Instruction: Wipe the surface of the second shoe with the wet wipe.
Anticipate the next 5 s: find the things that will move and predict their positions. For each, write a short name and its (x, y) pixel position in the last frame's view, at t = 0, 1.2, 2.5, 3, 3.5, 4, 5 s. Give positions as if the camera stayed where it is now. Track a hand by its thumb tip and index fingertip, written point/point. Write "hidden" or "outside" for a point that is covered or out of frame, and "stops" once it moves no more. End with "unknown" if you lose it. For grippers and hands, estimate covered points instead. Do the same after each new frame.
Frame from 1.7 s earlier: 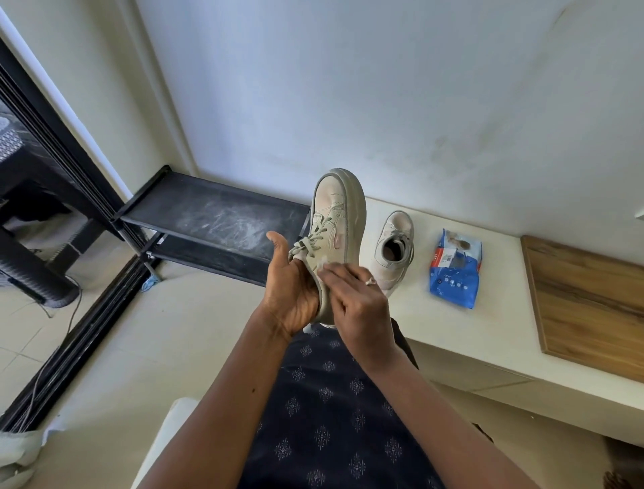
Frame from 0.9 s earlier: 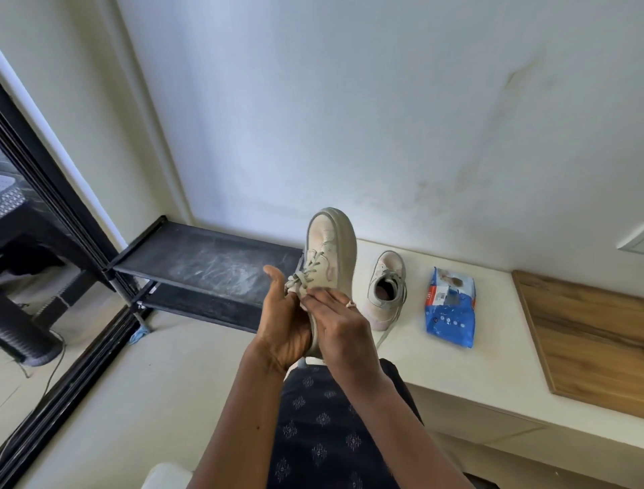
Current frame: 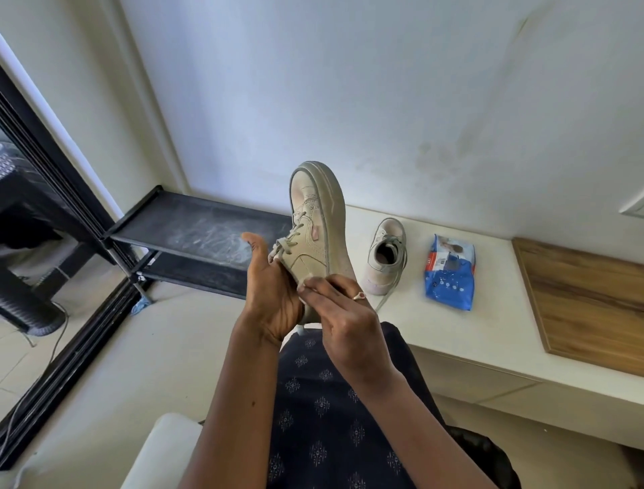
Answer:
crumpled white wet wipe: (304, 283) (299, 267) (312, 280) (295, 284) (295, 252) (294, 258) (312, 251)
left hand: (251, 227)/(325, 231) (260, 230)/(335, 237) (273, 237)/(319, 235) (248, 229)/(318, 229) (258, 222)/(339, 230) (264, 223)/(341, 234) (257, 228)/(332, 230)
right hand: (317, 298)/(304, 284) (309, 280)/(300, 265) (320, 295)/(310, 277) (308, 290)/(296, 277) (305, 260)/(293, 252) (303, 263)/(295, 251) (322, 259)/(313, 253)

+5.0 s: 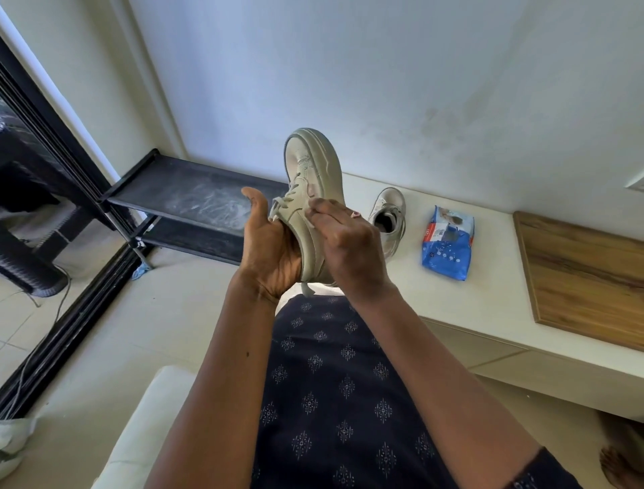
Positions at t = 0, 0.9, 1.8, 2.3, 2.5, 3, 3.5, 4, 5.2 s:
beige sneaker with pink trim: (307, 200) (313, 200) (332, 195) (325, 193) (333, 198) (336, 219) (335, 233) (337, 235) (321, 238)
crumpled white wet wipe: (308, 210) (313, 222) (345, 143) (340, 162) (365, 134) (366, 145) (351, 186) (348, 169) (332, 188)
left hand: (252, 184)/(329, 191) (256, 183)/(334, 190) (342, 230)/(350, 213) (323, 239)/(333, 218) (333, 243)/(342, 219) (333, 263)/(342, 244) (324, 273)/(342, 254) (325, 275)/(339, 254) (307, 278)/(329, 245)
right hand: (317, 217)/(308, 213) (321, 236)/(314, 226) (358, 163)/(346, 149) (352, 169)/(341, 155) (381, 139)/(367, 129) (385, 160)/(367, 152) (362, 194)/(352, 183) (363, 186)/(353, 180) (353, 202)/(337, 196)

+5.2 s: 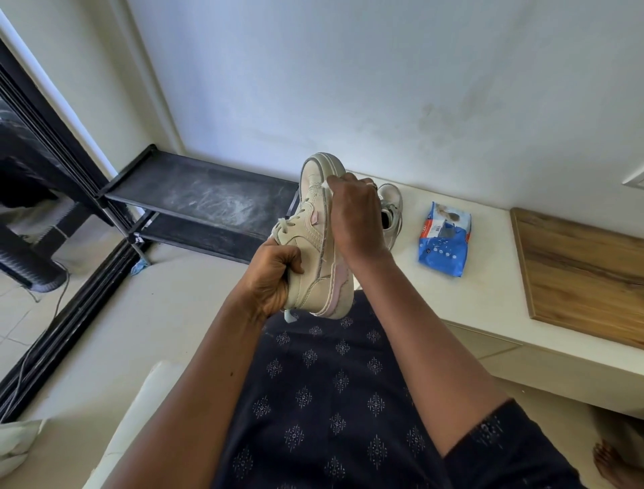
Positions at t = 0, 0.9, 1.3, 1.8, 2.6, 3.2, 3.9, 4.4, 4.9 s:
beige sneaker with pink trim: (315, 234) (324, 241) (320, 244) (324, 240) (324, 245) (317, 252) (310, 239) (316, 249) (322, 250)
crumpled white wet wipe: (326, 184) (348, 175) (337, 201) (352, 168) (349, 157) (338, 196) (328, 202) (337, 172) (341, 191)
left hand: (301, 274)/(322, 241) (317, 279)/(322, 266) (313, 275)/(321, 258) (306, 275)/(320, 257) (299, 281)/(312, 261) (298, 287)/(316, 258) (292, 276)/(307, 248) (294, 279)/(313, 262) (304, 279)/(321, 264)
right hand: (347, 199)/(331, 192) (363, 185)/(350, 179) (353, 207)/(338, 203) (366, 171)/(351, 163) (366, 155)/(346, 154) (350, 201)/(338, 196) (339, 209)/(333, 196) (354, 191)/(335, 180) (347, 187)/(345, 193)

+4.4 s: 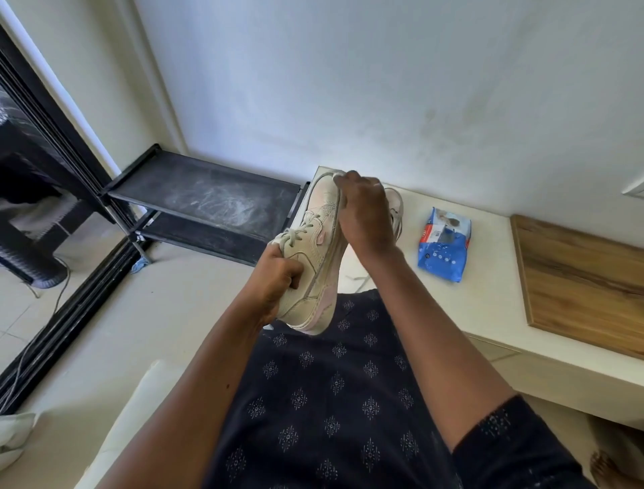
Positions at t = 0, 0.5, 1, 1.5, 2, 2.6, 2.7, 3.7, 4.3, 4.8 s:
beige sneaker with pink trim: (315, 252) (321, 253) (318, 254) (321, 249) (307, 251) (295, 235) (299, 236) (298, 245) (306, 242) (310, 250)
crumpled white wet wipe: (338, 176) (342, 195) (332, 214) (345, 186) (323, 208) (309, 217) (315, 199) (319, 231) (319, 242) (320, 226)
left hand: (293, 281)/(312, 265) (303, 282)/(320, 267) (296, 285)/(310, 268) (300, 277)/(320, 261) (290, 281)/(298, 256) (281, 270)/(299, 239) (284, 272)/(302, 242) (281, 275)/(296, 252) (292, 276)/(312, 247) (296, 284)/(302, 260)
right hand: (355, 195)/(336, 184) (348, 191)/(345, 197) (347, 218)/(330, 208) (351, 193)/(340, 183) (339, 218)/(321, 203) (319, 216)/(309, 204) (329, 202)/(315, 193) (333, 234)/(316, 222) (330, 234)/(319, 230) (331, 226)/(317, 215)

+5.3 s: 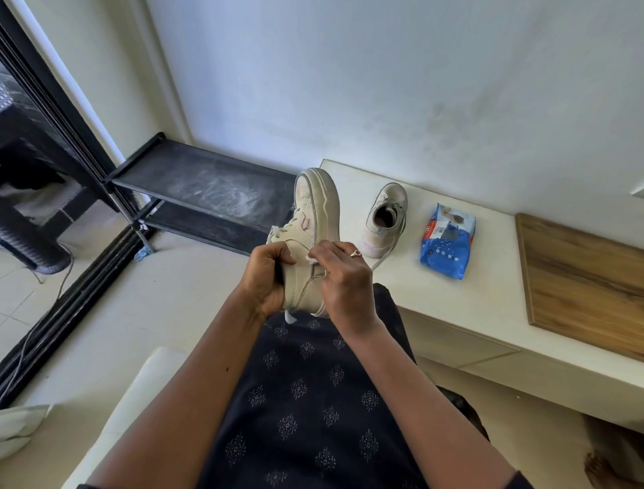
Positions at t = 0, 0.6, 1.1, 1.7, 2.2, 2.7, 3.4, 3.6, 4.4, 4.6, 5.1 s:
beige sneaker with pink trim: (308, 238) (315, 244) (322, 233) (329, 234) (326, 226) (325, 214) (314, 218) (314, 211) (311, 212) (313, 222) (297, 221)
crumpled white wet wipe: (312, 259) (312, 229) (304, 224) (345, 204) (319, 234) (293, 240) (298, 273) (304, 231) (315, 236) (321, 195) (312, 245)
left hand: (295, 266)/(315, 254) (262, 208)/(336, 233) (265, 196)/(347, 221) (267, 198)/(347, 218) (255, 200)/(343, 217) (252, 196)/(343, 214) (249, 197)/(327, 204) (261, 193)/(336, 208) (261, 198)/(329, 210) (272, 206)/(327, 212) (252, 210)/(311, 214)
right hand: (330, 262)/(312, 252) (326, 239)/(314, 226) (329, 232)/(308, 214) (358, 208)/(343, 193) (341, 233)/(316, 226) (307, 238)/(294, 236) (311, 270)/(300, 268) (317, 231)/(307, 228) (322, 233)/(310, 229) (332, 201)/(322, 189) (322, 248)/(311, 235)

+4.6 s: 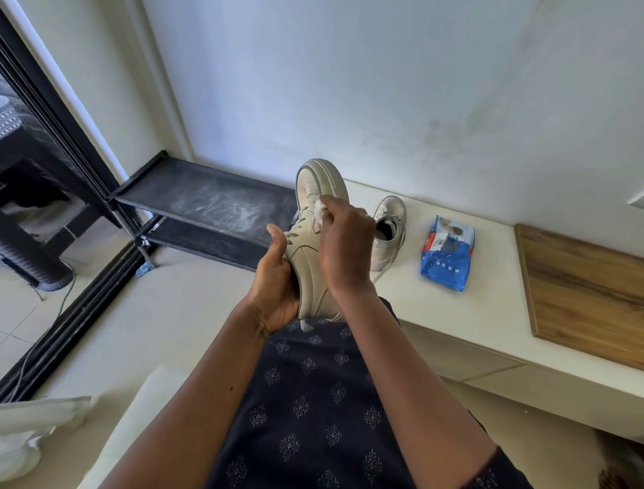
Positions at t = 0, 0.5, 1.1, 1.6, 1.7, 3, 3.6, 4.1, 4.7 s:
beige sneaker with pink trim: (312, 238) (297, 237) (311, 245) (303, 240) (292, 233) (297, 239) (298, 239) (295, 235) (290, 242)
crumpled white wet wipe: (320, 211) (312, 260) (322, 207) (327, 204) (320, 224) (307, 268) (305, 263) (275, 258) (282, 280)
left hand: (272, 223)/(327, 228) (252, 226)/(310, 230) (289, 229)/(329, 232) (275, 228)/(308, 224) (265, 224)/(298, 220) (259, 230)/(306, 233) (264, 233)/(313, 237) (233, 221)/(314, 228) (223, 223)/(301, 227)
right hand: (331, 217)/(320, 205) (322, 263)/(310, 250) (334, 209)/(324, 204) (338, 205)/(325, 204) (327, 222)/(316, 215) (329, 269)/(309, 265) (323, 274)/(308, 263) (288, 258)/(274, 254) (306, 285)/(282, 286)

